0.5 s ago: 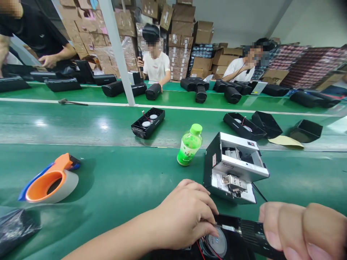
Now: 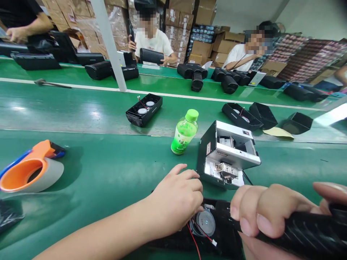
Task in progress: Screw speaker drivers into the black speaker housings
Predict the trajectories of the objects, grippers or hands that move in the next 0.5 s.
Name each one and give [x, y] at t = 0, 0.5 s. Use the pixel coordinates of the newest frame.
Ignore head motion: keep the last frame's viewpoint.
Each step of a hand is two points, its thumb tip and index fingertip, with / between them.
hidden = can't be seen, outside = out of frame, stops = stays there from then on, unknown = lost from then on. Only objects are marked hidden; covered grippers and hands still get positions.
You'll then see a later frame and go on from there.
black electric screwdriver: [298, 231] [251, 209]
black speaker housing with two drivers: [200, 225] [191, 225]
left hand: [204, 209]/[194, 206] [184, 206]/[191, 205]
right hand: [322, 214]/[322, 186] [280, 234]/[238, 180]

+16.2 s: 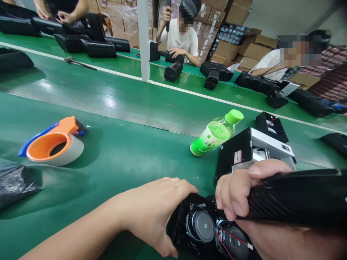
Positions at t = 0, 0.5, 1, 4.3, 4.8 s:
black electric screwdriver: [293, 200] [276, 196] [295, 201] hidden hidden
left hand: [175, 254]/[199, 202] outside/[198, 202] [173, 258]/[198, 201] outside/[199, 205] outside/[200, 203]
right hand: [333, 212]/[255, 178] [309, 192]/[245, 179] unknown

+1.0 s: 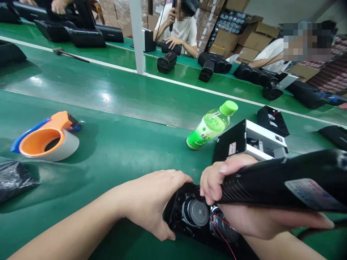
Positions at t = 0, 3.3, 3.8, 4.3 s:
black speaker housing with two drivers: [210, 220] [206, 220] [209, 214] [218, 223]
left hand: [169, 242]/[193, 190] [172, 245]/[195, 194] outside/[196, 192] [169, 252]/[193, 187]

